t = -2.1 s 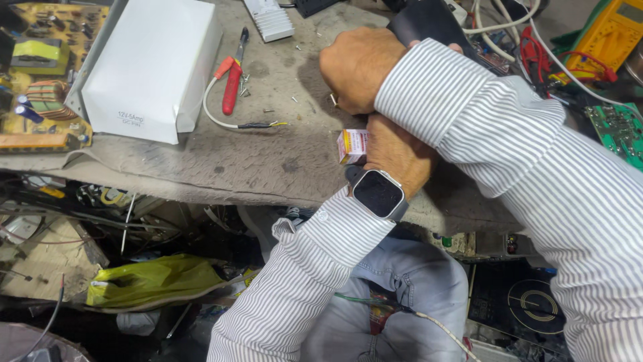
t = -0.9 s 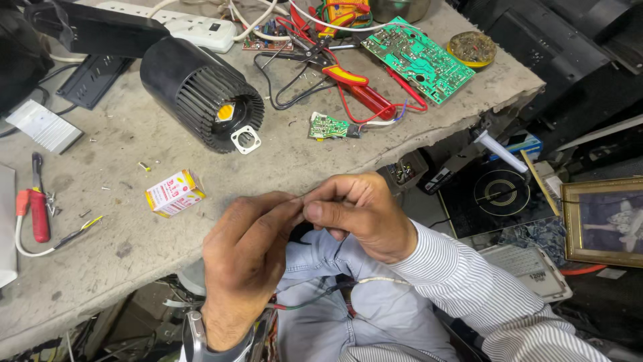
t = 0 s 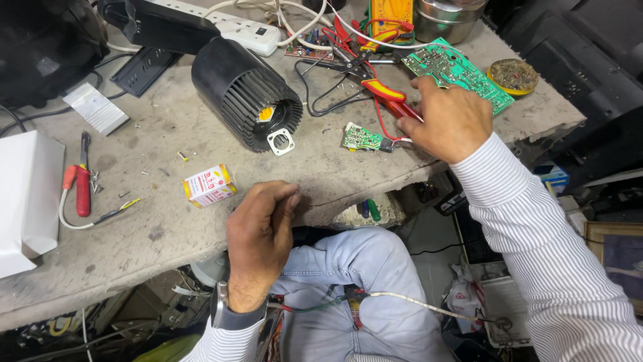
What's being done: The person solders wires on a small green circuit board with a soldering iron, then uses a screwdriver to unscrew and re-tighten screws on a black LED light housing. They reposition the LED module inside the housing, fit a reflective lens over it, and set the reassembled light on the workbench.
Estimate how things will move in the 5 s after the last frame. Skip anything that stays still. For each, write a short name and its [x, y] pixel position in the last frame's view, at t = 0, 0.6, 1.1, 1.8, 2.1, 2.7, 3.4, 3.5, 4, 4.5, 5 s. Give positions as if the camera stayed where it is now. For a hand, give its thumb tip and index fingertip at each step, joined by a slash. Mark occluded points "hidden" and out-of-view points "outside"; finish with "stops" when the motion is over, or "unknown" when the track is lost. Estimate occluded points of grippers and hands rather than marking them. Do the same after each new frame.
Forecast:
red-handled screwdriver: [387, 99] [449, 23] [429, 197] [398, 217] [395, 235] [407, 207] [412, 216] [412, 219] [416, 219] [409, 222] [392, 227]
white square LED holder ring: [280, 142] [280, 142] [280, 142] [280, 142] [280, 142] [276, 140] [294, 163] [295, 162] [286, 139] [276, 114] [272, 118]
small silver screw: hidden hidden [280, 164] [296, 180] [308, 197] [357, 140] [356, 155] [352, 155] [359, 154] [349, 158] [324, 170]
left hand: [295, 197]/[292, 188] [285, 191]/[283, 186] [275, 171]/[283, 161] [290, 185]/[298, 175] [306, 198]/[310, 187] [284, 168]/[274, 149] [289, 171]/[285, 159] [292, 167]/[287, 159] [275, 175]/[282, 152] [272, 136]/[275, 118] [264, 134]/[266, 121]
right hand: [405, 119]/[420, 82] [511, 26]/[508, 19] [427, 216]/[436, 177] [415, 231]/[414, 199] [411, 258]/[401, 225] [421, 243]/[410, 214] [424, 251]/[411, 225] [425, 254]/[413, 227] [426, 253]/[413, 227] [420, 256]/[406, 229] [404, 263]/[392, 237]

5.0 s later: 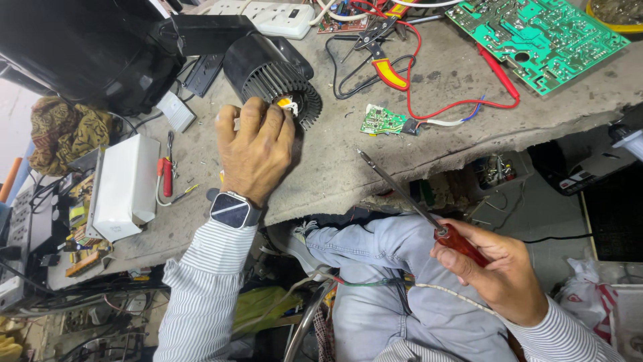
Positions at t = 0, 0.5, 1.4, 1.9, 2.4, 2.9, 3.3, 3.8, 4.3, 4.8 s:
red-handled screwdriver: [427, 217] [419, 214] [400, 195] [374, 179] [364, 166] [356, 156] [353, 156] [352, 153] stops
small silver screw: [360, 152] [347, 151] [326, 125] [301, 119] [291, 106] [286, 101] [287, 102] hidden hidden hidden
left hand: [284, 123]/[284, 111] [284, 125]/[283, 114] [276, 106]/[270, 83] [279, 102]/[273, 69] [282, 102]/[268, 69] [278, 102]/[264, 70] [283, 111]/[255, 76] [321, 148]/[307, 138] [328, 141]/[301, 117] [329, 141]/[299, 120]
right hand: [445, 257]/[438, 226] [437, 254]/[431, 222] [420, 236]/[411, 207] [394, 211]/[395, 180] [381, 196]/[381, 166] [371, 184]/[371, 156] [368, 185]/[367, 155] [370, 175]/[373, 145] [370, 172]/[370, 142] [366, 177]/[370, 140]

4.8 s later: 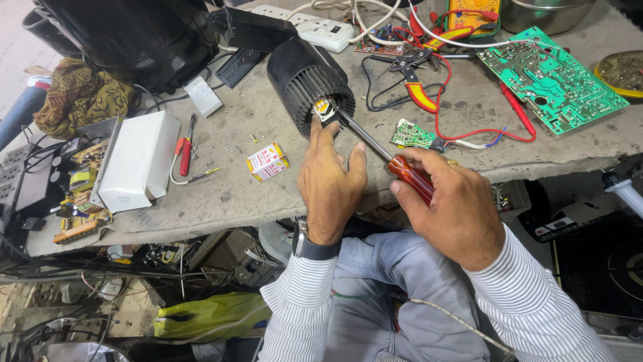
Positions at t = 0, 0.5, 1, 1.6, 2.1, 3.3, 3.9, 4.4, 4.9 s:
left hand: [360, 148]/[334, 124] [358, 153]/[336, 116] [339, 161]/[340, 128] [352, 161]/[339, 127] [357, 164]/[336, 125] [360, 164]/[331, 125] [311, 132]/[265, 87] [321, 117]/[324, 62] [313, 114]/[325, 62]
right hand: [397, 185]/[405, 152] [400, 186]/[406, 155] [400, 178]/[410, 158] [391, 175]/[413, 156] [402, 172]/[419, 164] [416, 161]/[411, 169] [409, 173]/[415, 166] [400, 189]/[398, 159] [411, 182]/[410, 171]

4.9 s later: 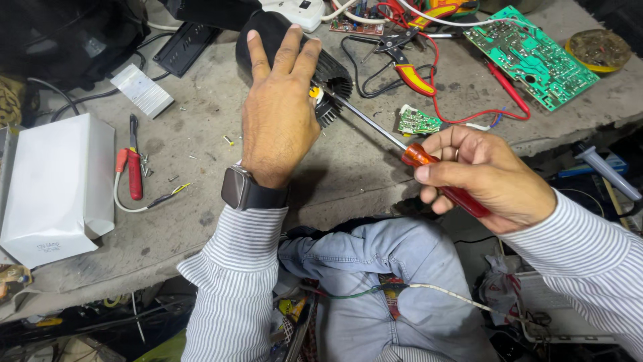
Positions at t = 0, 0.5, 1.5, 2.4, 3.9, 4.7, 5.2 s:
red-handled screwdriver: [406, 150] [405, 154] [404, 152] [396, 154] [408, 182] [427, 190] [425, 180]
white square LED holder ring: [316, 95] [316, 95] [316, 95] [311, 97] [328, 113] [330, 120] [237, 79]
left hand: [299, 102]/[314, 38] [295, 105]/[311, 39] [309, 104]/[309, 43] [307, 106]/[305, 42] [343, 130]/[333, 81] [337, 134]/[310, 126] [238, 92]/[221, 95]
right hand: [425, 170]/[419, 158] [424, 161]/[416, 158] [418, 153]/[394, 145] [417, 154]/[405, 153] [424, 213]/[421, 186] [446, 219]/[441, 194] [441, 210]/[439, 181]

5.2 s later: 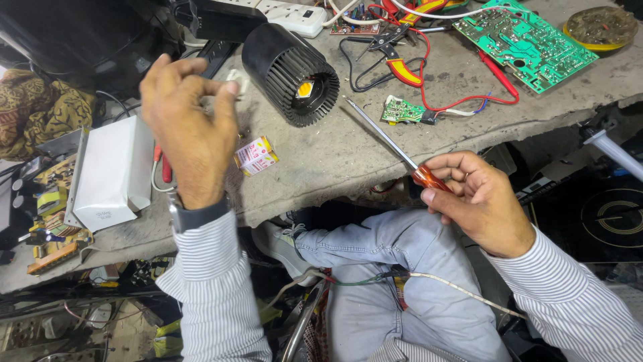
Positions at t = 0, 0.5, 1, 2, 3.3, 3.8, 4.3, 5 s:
red-handled screwdriver: [412, 166] [387, 139] [388, 139] [382, 140] [393, 135] stops
white square LED holder ring: [237, 81] [193, 135] stops
left hand: [239, 92]/[226, 95] [310, 115]/[263, 48] [330, 102]/[292, 45] [328, 103]/[297, 44] [345, 121]/[339, 56] [288, 62]/[299, 15] [291, 60]/[307, 44] [291, 63]/[303, 43]
right hand: [427, 194]/[426, 167] [403, 167]/[402, 139] [405, 166]/[402, 139] [395, 165]/[398, 137] [416, 163]/[419, 156] [414, 142]/[414, 158] [408, 148]/[401, 158] [404, 151]/[413, 157]

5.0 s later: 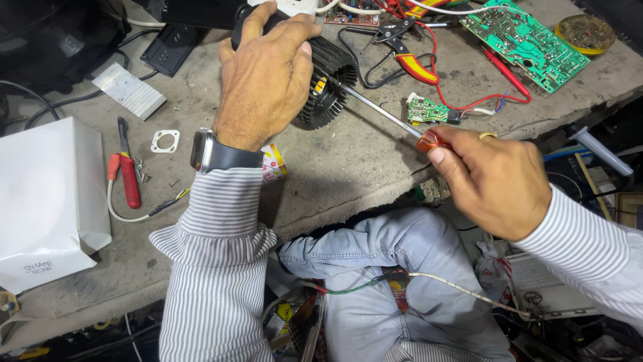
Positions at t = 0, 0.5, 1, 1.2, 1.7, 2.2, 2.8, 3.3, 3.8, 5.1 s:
red-handled screwdriver: [418, 135] [417, 141] [423, 136] [423, 134] [417, 140] [464, 154] [446, 195] [443, 205] [445, 214] [422, 193]
small silver screw: hidden hidden hidden hidden hidden hidden hidden [322, 158] [326, 174] [332, 123]
left hand: [304, 51]/[315, 28] [303, 53]/[315, 28] [303, 55]/[315, 31] [301, 53]/[314, 32] [298, 58]/[310, 40] [109, 45]/[95, 53] [234, 136]/[233, 129] [315, 163]/[314, 151] [324, 179]/[321, 170] [349, 163]/[309, 102]
right hand: [435, 154]/[436, 158] [437, 144]/[427, 138] [439, 142]/[430, 136] [440, 162]/[444, 128] [436, 156]/[420, 132] [484, 184]/[472, 151] [470, 227]/[454, 193] [470, 233]/[474, 195] [472, 240]/[474, 201] [456, 231]/[453, 195]

